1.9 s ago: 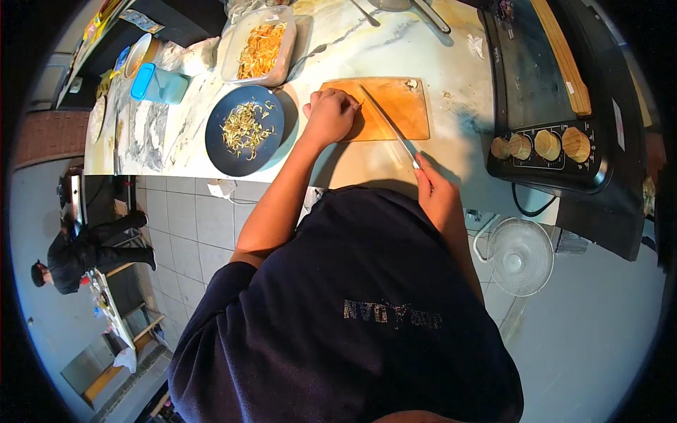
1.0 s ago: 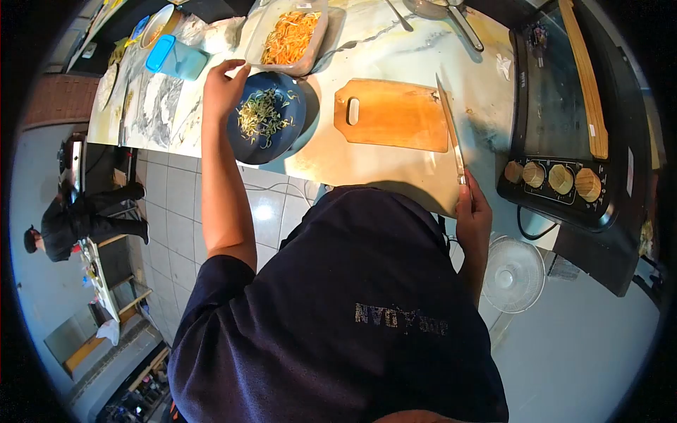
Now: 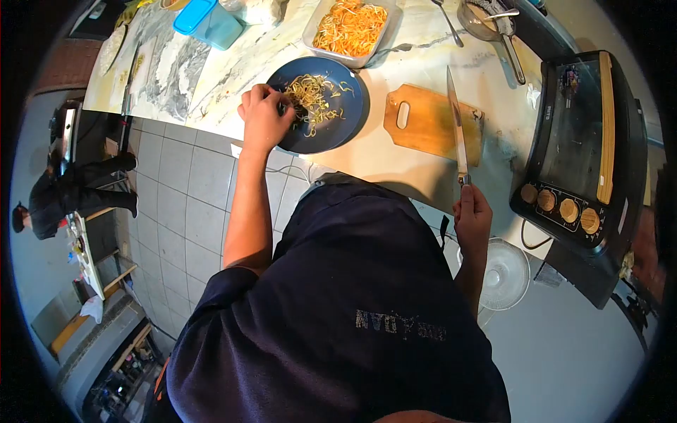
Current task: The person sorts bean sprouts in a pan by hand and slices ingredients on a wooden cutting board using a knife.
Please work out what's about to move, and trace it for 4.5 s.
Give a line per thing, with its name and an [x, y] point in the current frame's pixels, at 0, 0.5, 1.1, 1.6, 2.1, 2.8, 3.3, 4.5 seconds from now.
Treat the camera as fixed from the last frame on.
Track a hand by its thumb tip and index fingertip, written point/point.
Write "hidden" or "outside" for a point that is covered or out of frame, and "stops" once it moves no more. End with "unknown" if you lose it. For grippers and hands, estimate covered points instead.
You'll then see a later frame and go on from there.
long kitchen knife: [459, 134] [444, 124] [447, 113] [451, 117] [450, 116] [453, 117] [452, 119] [468, 136]
small pinch of bean sprouts: hidden hidden hidden hidden hidden [288, 90] [281, 79] [334, 83]
left hand: [289, 109]/[287, 101] [287, 105]/[283, 91] [286, 100]/[280, 87] [294, 106]/[287, 97] [293, 94]/[287, 91] [292, 88]/[286, 87] [279, 83]/[277, 72] [333, 84]/[333, 78]
right hand: [464, 184]/[455, 181] [454, 175]/[446, 182] [461, 160]/[451, 164] [464, 163]/[454, 167] [463, 161]/[455, 167] [466, 162]/[456, 162] [464, 165]/[454, 164] [471, 180]/[464, 177]

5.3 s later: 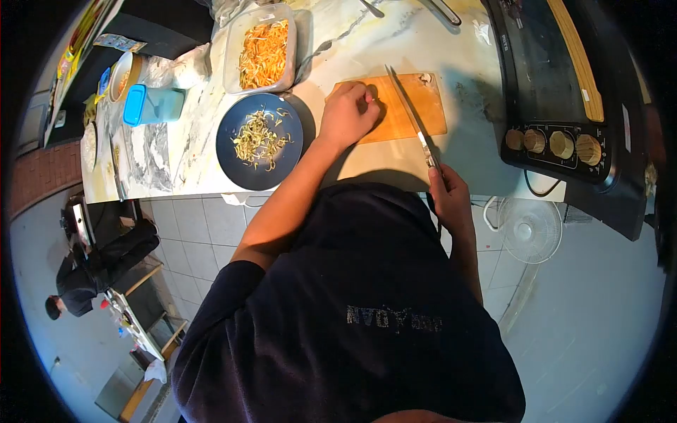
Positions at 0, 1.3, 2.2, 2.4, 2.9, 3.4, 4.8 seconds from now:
long kitchen knife: [414, 121] [401, 122] [400, 122] [416, 128] [446, 113] [422, 85] [417, 94]
left hand: [374, 98]/[368, 96] [374, 93]/[370, 89] [362, 98]/[357, 93] [337, 93]/[333, 90] [233, 61]/[222, 51] [230, 129]/[224, 133] [232, 150]/[230, 138]
right hand: [431, 168]/[427, 163] [424, 166]/[420, 158] [424, 165]/[421, 160] [436, 172]/[436, 161] [461, 154]/[461, 147] [440, 138]/[435, 143] [442, 141]/[436, 147]

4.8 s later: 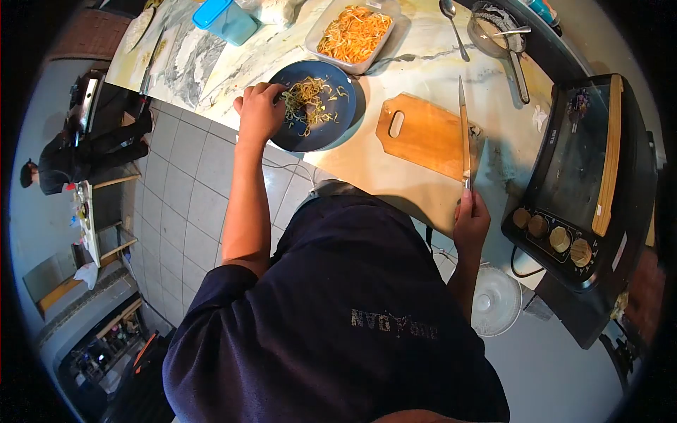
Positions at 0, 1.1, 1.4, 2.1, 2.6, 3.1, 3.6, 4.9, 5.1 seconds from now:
long kitchen knife: [465, 141] [458, 125] [459, 129] [450, 136] [448, 135] stops
left hand: [279, 100]/[283, 88] [280, 92]/[279, 91] [275, 88]/[277, 82] [275, 105]/[277, 94] [277, 103]/[277, 98] [282, 91]/[280, 92] [282, 90]/[284, 93] [285, 87]/[287, 87] [284, 84]/[288, 82]
right hand: [466, 189]/[457, 191] [462, 172]/[455, 174] [462, 176]/[456, 173] [453, 186]/[448, 183] stops

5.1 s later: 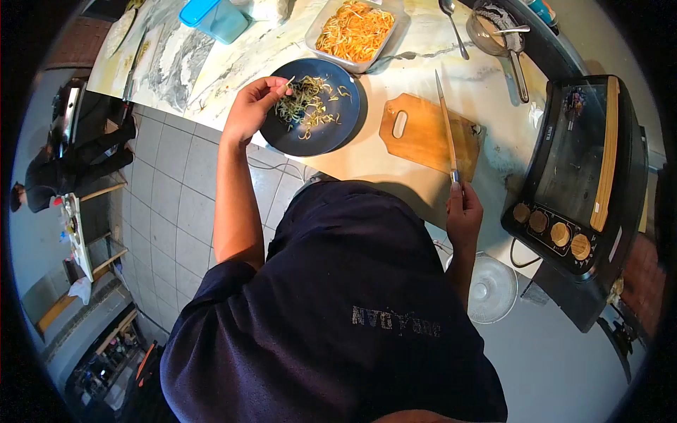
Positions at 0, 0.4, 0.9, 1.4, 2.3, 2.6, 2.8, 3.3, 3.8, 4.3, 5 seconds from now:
long kitchen knife: [449, 134] [448, 136] [449, 138] [449, 138] [446, 135] [448, 137] [455, 143] [474, 167] [475, 168] [479, 174] [477, 162]
small pinch of bean sprouts: [289, 84] [284, 96] [287, 90] [291, 86] [289, 81] [295, 81] [360, 92] [418, 132] [418, 130] [441, 136] [455, 138]
left hand: [284, 84]/[287, 82] [282, 92]/[280, 95] [293, 95]/[292, 86] [285, 85]/[280, 84] [289, 86]/[289, 68] [294, 85]/[296, 75] [356, 96]/[359, 87] [413, 136]/[425, 120] [408, 123]/[409, 119] [439, 135]/[438, 128] [452, 142]/[451, 135]
right hand: [455, 183]/[450, 179] [455, 184]/[450, 180] [454, 186]/[449, 183] [455, 187]/[451, 181] [454, 184]/[449, 180] [454, 186]/[449, 181] [458, 193]/[455, 189] [467, 216]/[462, 210] [469, 215]/[466, 208] [472, 220]/[469, 213] [472, 207]/[468, 200]

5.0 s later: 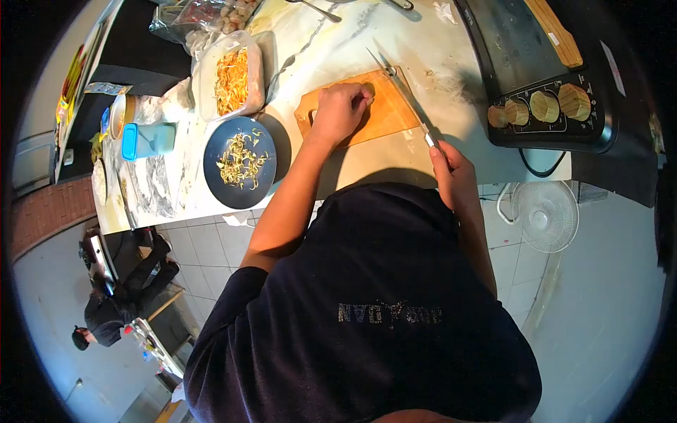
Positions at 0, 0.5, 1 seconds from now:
long kitchen knife: [407, 102] [396, 105] [392, 111]

